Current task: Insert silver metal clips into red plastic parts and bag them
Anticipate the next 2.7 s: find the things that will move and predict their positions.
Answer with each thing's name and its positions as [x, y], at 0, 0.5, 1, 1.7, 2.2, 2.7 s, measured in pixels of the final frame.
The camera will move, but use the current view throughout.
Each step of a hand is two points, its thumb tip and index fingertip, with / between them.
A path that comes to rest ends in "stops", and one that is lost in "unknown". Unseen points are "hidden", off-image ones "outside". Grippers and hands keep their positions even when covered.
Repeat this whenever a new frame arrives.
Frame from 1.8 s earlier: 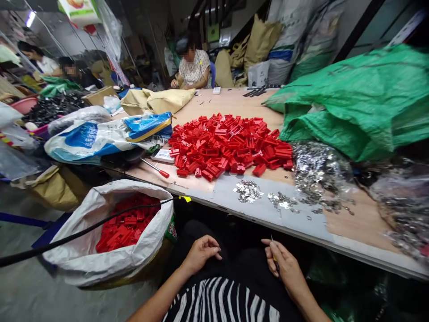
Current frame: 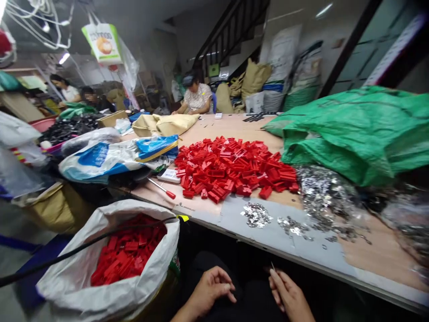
red plastic part: [265, 192] [265, 192] [275, 193] [255, 259] [259, 259] [255, 254]
left hand: [232, 285]/[229, 281] [233, 274]/[231, 272] unknown
right hand: [271, 269]/[269, 278] [277, 211]/[272, 208] [276, 198]/[272, 197] [301, 242]/[297, 242] [286, 219]/[283, 219] [283, 219]/[280, 218]

